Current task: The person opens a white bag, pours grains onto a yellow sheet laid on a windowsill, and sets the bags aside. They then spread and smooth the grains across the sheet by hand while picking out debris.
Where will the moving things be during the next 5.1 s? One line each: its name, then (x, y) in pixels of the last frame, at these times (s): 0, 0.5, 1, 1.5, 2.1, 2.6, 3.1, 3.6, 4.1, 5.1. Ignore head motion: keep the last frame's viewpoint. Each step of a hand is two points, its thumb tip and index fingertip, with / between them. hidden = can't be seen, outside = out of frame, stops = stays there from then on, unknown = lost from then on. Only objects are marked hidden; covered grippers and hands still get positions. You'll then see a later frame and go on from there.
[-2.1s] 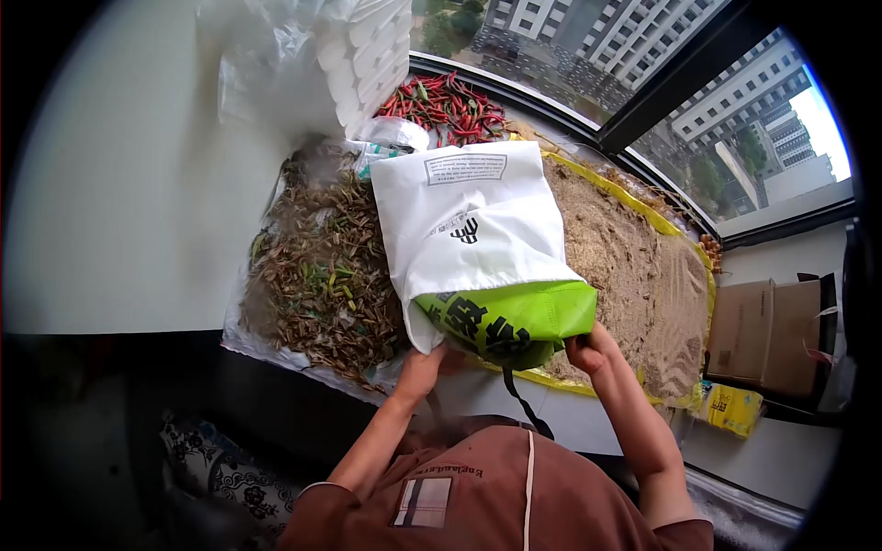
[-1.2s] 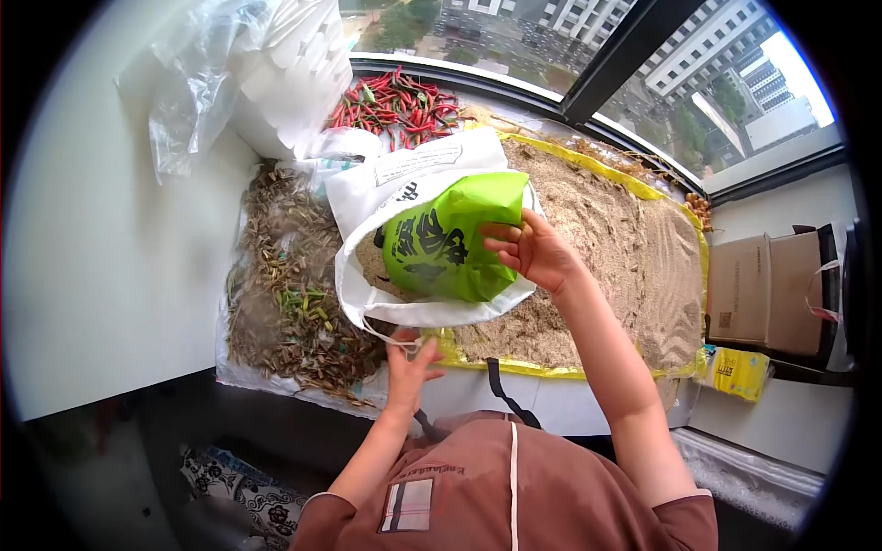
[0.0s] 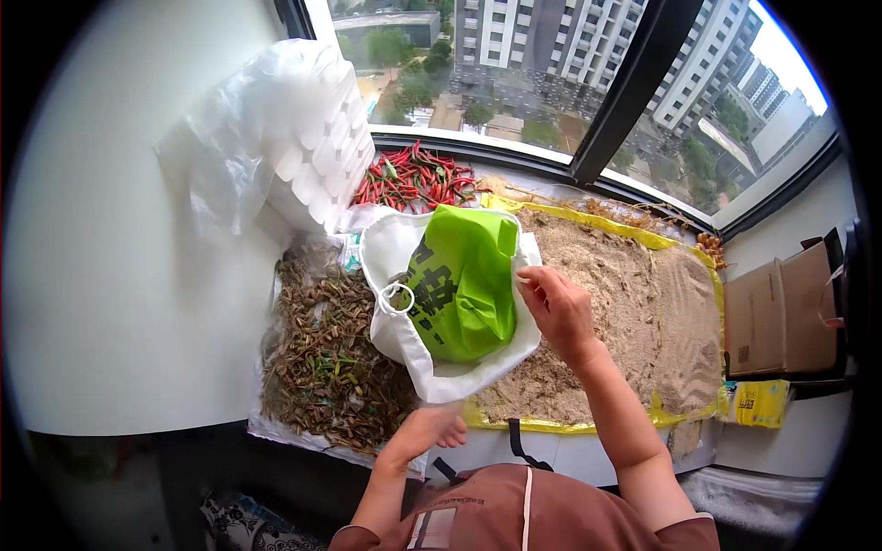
white drawstring cloth bag: (434, 303) (426, 296) (420, 344) (427, 322) (445, 314) (453, 317) (450, 320) (438, 316) (431, 305) (431, 305)
green tote bag with black lettering: (462, 282) (465, 286) (465, 292) (465, 302) (534, 279) (539, 268) (584, 273) (578, 306) (565, 326) (703, 262)
left hand: (455, 406)/(461, 430) (467, 359)/(471, 353) (456, 391)/(410, 363) (383, 387)/(375, 366) (383, 385)/(362, 366) (386, 394)/(363, 377) (378, 394)/(362, 379) (377, 385)/(370, 377) (500, 436)/(477, 398) (716, 253)/(722, 244)
right hand: (518, 287)/(526, 276) (498, 255)/(509, 254) (495, 251)/(507, 249) (513, 259)/(521, 253) (650, 219)/(637, 212) (681, 230)/(668, 223) (730, 251)/(717, 239) (705, 279)/(697, 266) (697, 307)/(686, 303) (777, 265)/(774, 251)

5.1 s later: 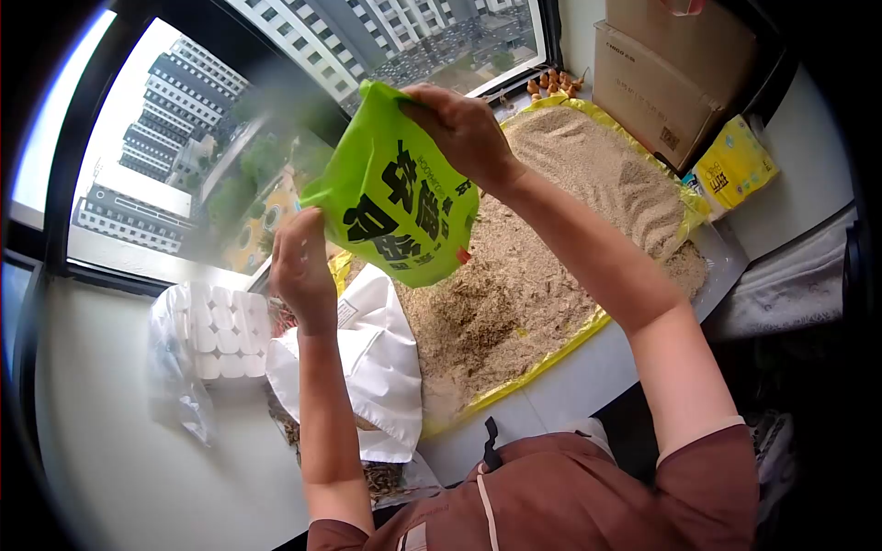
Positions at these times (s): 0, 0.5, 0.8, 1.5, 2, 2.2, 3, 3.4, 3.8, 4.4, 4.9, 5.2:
white drawstring cloth bag: (356, 365) (356, 365) (356, 365) (359, 374) (285, 364) (252, 357) (291, 362) (294, 364) (198, 335) (223, 434) (262, 482) (228, 447)
green tote bag with black lettering: (400, 190) (494, 139) (570, 108) (520, 162) stops
left hand: (321, 225)/(317, 213) (302, 415)/(273, 402) (330, 453)/(303, 457) (318, 433)/(308, 430) (224, 433)/(228, 425) (206, 426)/(210, 417) (317, 408)/(261, 399) (278, 378)/(275, 370) (180, 383)/(181, 373) (188, 492)/(189, 482) (241, 539)/(239, 524) (210, 494)/(208, 481)
right hand: (402, 112)/(397, 100) (585, 77)/(577, 63) (634, 158)/(633, 153) (347, 398)/(337, 375) (282, 314)/(286, 316) (256, 289)/(261, 290) (357, 340)/(317, 305) (316, 343)/(308, 328) (222, 281)/(222, 273) (231, 325)/(242, 313) (268, 470)/(280, 471) (227, 441)/(237, 442)

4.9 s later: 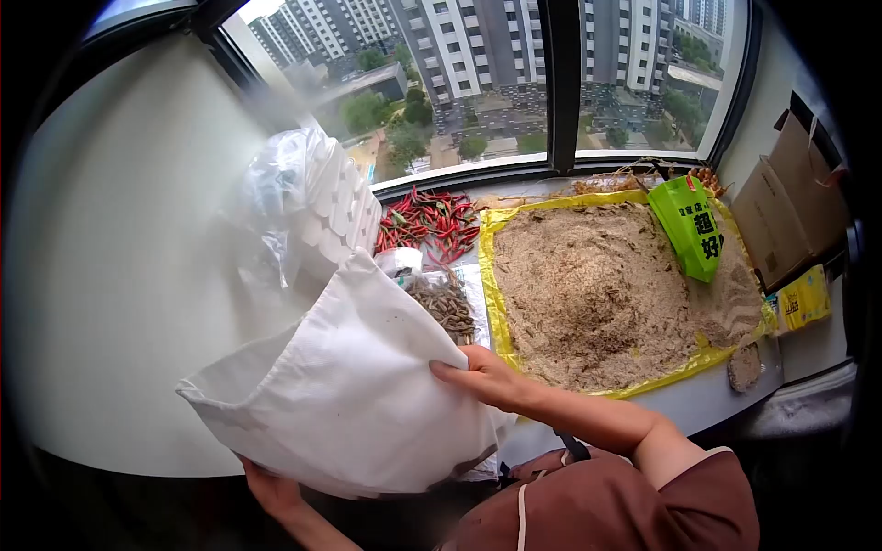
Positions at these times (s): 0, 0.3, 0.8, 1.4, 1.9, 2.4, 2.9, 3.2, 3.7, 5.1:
white drawstring cloth bag: (356, 386) (334, 318) (362, 285) (380, 302) stops
green tote bag with black lettering: (686, 226) (686, 226) (686, 226) (686, 226) (712, 211) (760, 209) (781, 259) (779, 266) (771, 270) (752, 264)
left hand: (240, 449)/(248, 428) (235, 371)/(237, 352) (277, 306)/(285, 301) (482, 454)/(476, 448) (571, 476)/(551, 468) (602, 331)/(591, 298) (590, 275)/(588, 252) (631, 270)/(628, 249) (629, 339)/(636, 325) (609, 357)/(608, 334)
right hand: (434, 365)/(428, 376) (414, 295)/(403, 307) (455, 306)/(458, 285) (698, 280)/(711, 258) (726, 255)/(730, 255) (789, 279)/(789, 276) (799, 351)/(802, 345) (799, 361)/(803, 356) (792, 360)/(795, 354) (779, 352)/(782, 343)

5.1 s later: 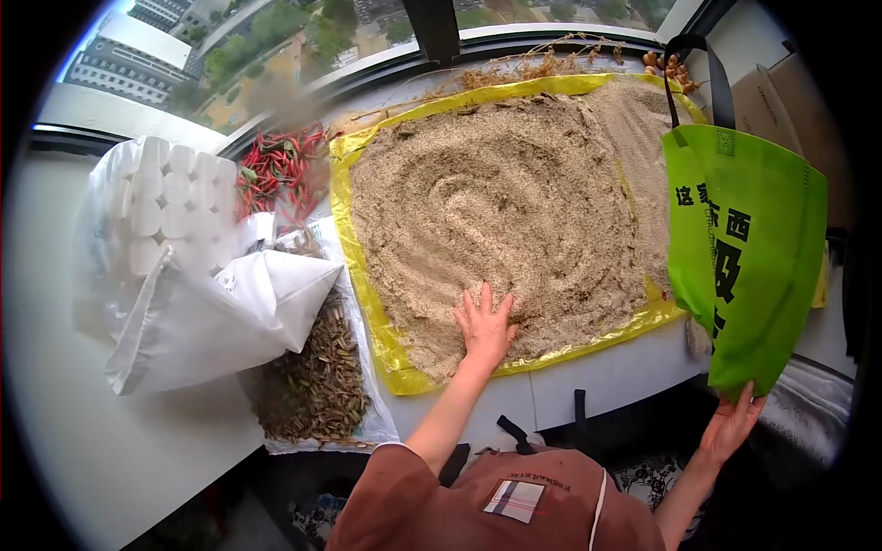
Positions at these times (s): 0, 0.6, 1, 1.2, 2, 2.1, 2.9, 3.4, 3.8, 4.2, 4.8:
green tote bag with black lettering: (744, 251) (761, 255) (759, 263) (761, 265) (757, 263) (754, 263) (747, 259) (735, 250) (726, 246) (734, 257) (752, 279)
left hand: (510, 328)/(508, 297) (445, 247)/(444, 225) (495, 170)/(470, 144) (527, 167)/(507, 143) (532, 315)/(546, 297) (497, 297)/(509, 284) (572, 306)/(580, 269) (444, 277)/(441, 244) (422, 195)/(410, 171) (528, 148)/(506, 131) (610, 268)/(610, 241)
right hand: (751, 388)/(759, 372) (760, 392)/(769, 376) (765, 393)/(773, 379) (762, 396)/(769, 382) (759, 394)/(767, 379) (758, 391)/(766, 377) (754, 394)/(764, 378) (753, 385)/(760, 369) (751, 374)/(759, 359) (736, 405)/(757, 389) (741, 418)/(759, 406)

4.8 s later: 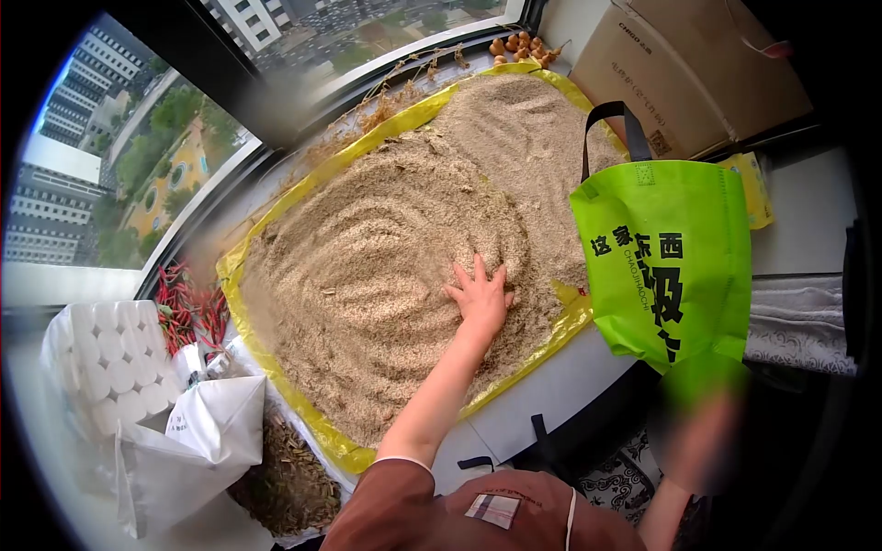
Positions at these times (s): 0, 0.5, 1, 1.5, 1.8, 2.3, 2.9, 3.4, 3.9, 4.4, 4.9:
green tote bag with black lettering: (666, 262) (656, 250) (635, 261) (595, 287) (602, 310) (582, 312) (398, 183) (417, 393) (303, 534) (304, 391) (431, 108)
left hand: (509, 296)/(500, 268) (384, 378)/(377, 348) (371, 347)/(358, 327) (321, 391)/(343, 365) (338, 408)/(344, 393) (357, 441)/(360, 418) (333, 418)/(334, 407) (327, 496)/(219, 438) (248, 393)/(221, 359) (281, 416)/(238, 391) (328, 391)/(343, 382)
right hand: (703, 401)/(721, 381) (703, 394)/(720, 370) (703, 375)/(710, 355) (699, 396)/(705, 373) (702, 392)/(703, 377) (684, 394)/(686, 376) (588, 297)/(581, 273) (330, 318)/(382, 226) (387, 531)/(347, 467) (481, 392)/(449, 391) (597, 190)/(604, 160)

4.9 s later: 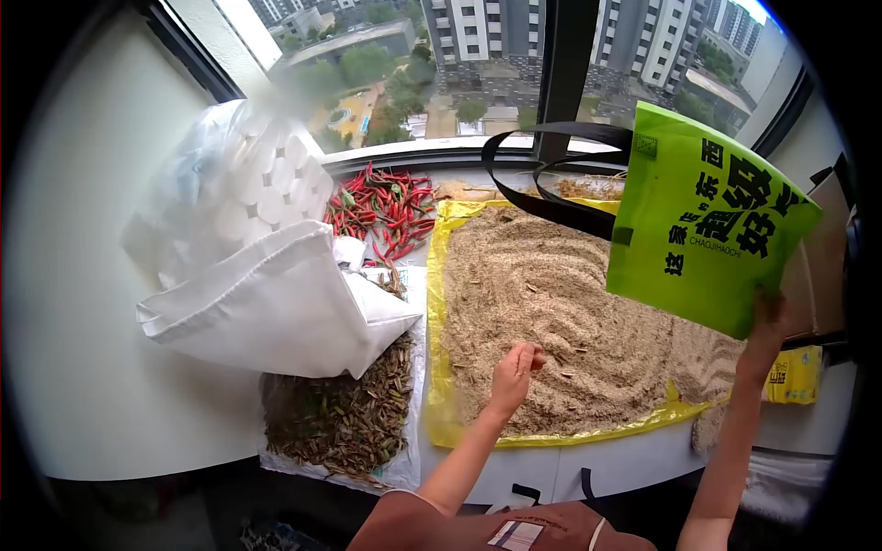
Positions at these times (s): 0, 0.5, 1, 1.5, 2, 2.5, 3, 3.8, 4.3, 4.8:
green tote bag with black lettering: (706, 223) (677, 312) (795, 475) (758, 430) (767, 431) (769, 430) (764, 438) stops
left hand: (530, 347)/(538, 349) (523, 339)/(528, 327) (555, 362)/(541, 363) (593, 406)/(584, 396) (599, 424)/(591, 407) (594, 408)/(580, 397) (578, 402)/(581, 392) (572, 356)/(591, 325) (612, 387)/(627, 362) (628, 392)/(627, 371)
right hand: (762, 294)/(766, 285) (692, 374)/(692, 365) (756, 506)/(763, 491) (741, 460)/(739, 454) (744, 462)/(739, 458) (747, 468)/(744, 466) (744, 466)/(743, 463) (632, 365)/(615, 348) (620, 371)/(613, 354) (659, 398)/(652, 379)

